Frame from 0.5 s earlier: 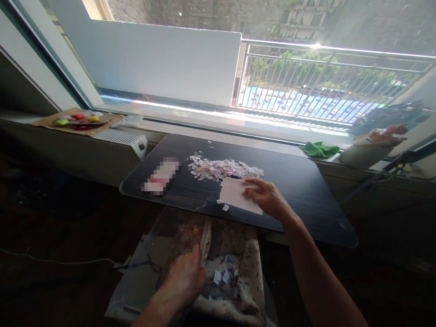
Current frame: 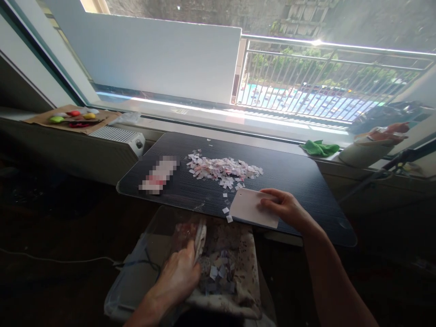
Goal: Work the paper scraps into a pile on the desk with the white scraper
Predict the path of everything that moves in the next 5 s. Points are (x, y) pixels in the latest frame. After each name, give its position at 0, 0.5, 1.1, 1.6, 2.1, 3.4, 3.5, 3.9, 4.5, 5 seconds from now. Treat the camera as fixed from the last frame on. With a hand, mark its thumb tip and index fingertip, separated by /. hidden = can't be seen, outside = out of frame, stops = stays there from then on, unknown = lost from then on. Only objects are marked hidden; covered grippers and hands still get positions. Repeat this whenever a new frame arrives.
white rectangular scraper: (253, 208) (249, 208) (244, 200) (236, 201) (227, 197) (226, 206) (231, 204) (229, 206) (254, 192) (249, 199)
clear plastic bin with patterned liner: (187, 270) (187, 269) (209, 272) (210, 272) (212, 272) (214, 271) (214, 272) (213, 272) (185, 269) (185, 269)
left hand: (193, 264)/(196, 255) (192, 264)/(195, 253) (210, 270)/(214, 257) (211, 270)/(215, 256) (215, 271)/(216, 256) (216, 271)/(217, 252) (216, 270)/(217, 252) (215, 271)/(217, 255) (190, 263)/(194, 256) (191, 263)/(195, 256)
right hand: (260, 201)/(257, 192) (257, 201)/(254, 193) (253, 196)/(251, 189) (245, 195)/(244, 188) (234, 191)/(232, 184) (235, 199)/(232, 192) (238, 198)/(235, 191) (236, 200)/(234, 193) (263, 188)/(264, 182) (257, 194)/(256, 187)

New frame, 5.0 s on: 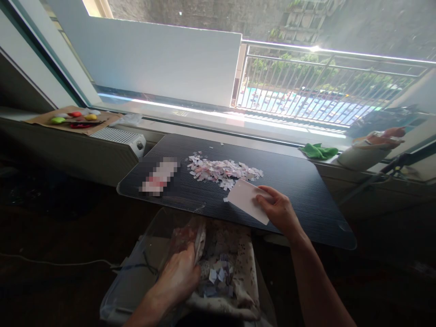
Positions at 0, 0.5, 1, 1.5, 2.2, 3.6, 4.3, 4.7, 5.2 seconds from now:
white rectangular scraper: (249, 201) (248, 201) (258, 208) (257, 209) (261, 207) (253, 209) (243, 217) (265, 197) (263, 196)
clear plastic bin with patterned liner: (185, 272) (186, 271) (187, 271) (187, 272) (187, 273) (214, 275) (216, 274) (203, 273) (197, 271)
left hand: (191, 266)/(195, 258) (191, 265)/(195, 249) (192, 265)/(196, 252) (192, 265)/(196, 255) (193, 265)/(195, 257) (217, 272)/(219, 258) (218, 273)/(219, 256) (207, 270)/(209, 255) (201, 266)/(203, 253)
right hand: (258, 196)/(256, 189) (256, 194)/(254, 187) (265, 201)/(262, 194) (266, 203)/(262, 194) (269, 202)/(267, 193) (262, 204)/(259, 197) (252, 211)/(248, 203) (273, 195)/(273, 189) (270, 193)/(268, 185)

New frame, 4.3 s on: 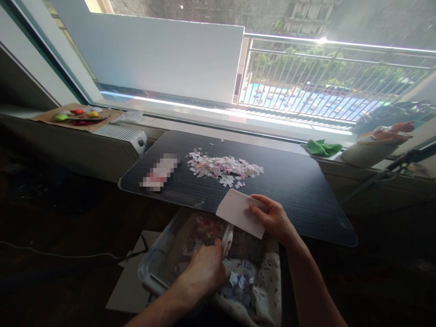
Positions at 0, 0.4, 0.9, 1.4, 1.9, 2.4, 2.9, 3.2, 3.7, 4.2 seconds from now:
white rectangular scraper: (241, 213) (264, 194) (262, 193) (261, 196) (258, 201) (253, 208) (257, 210) (260, 210) (258, 193) (252, 194)
clear plastic bin with patterned liner: (215, 268) (202, 266) (196, 265) (195, 265) (192, 265) (192, 265) (193, 265) (193, 265) (205, 266) (205, 267)
left hand: (216, 267)/(218, 251) (206, 264)/(208, 250) (199, 260)/(203, 248) (199, 259)/(202, 248) (196, 261)/(200, 246) (197, 259)/(200, 250) (198, 259)/(201, 249) (198, 259)/(200, 248) (208, 265)/(212, 252) (209, 265)/(212, 252)
right hand: (251, 207)/(247, 199) (272, 191)/(273, 185) (269, 190)/(268, 181) (270, 192)/(268, 184) (267, 198)/(264, 189) (262, 203)/(259, 194) (265, 205)/(261, 197) (268, 205)/(265, 197) (268, 190)/(267, 184) (262, 190)/(260, 184)

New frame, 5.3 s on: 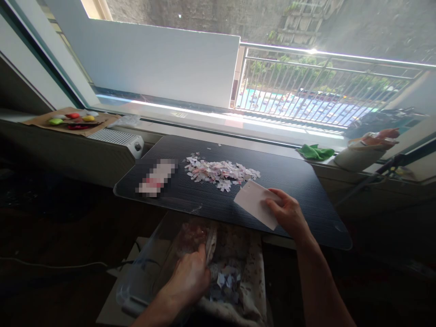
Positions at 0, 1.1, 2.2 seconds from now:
white rectangular scraper: (258, 203) (249, 192) (242, 197)
right hand: (266, 199)/(264, 192) (255, 190)/(255, 182) (252, 192)/(251, 185)

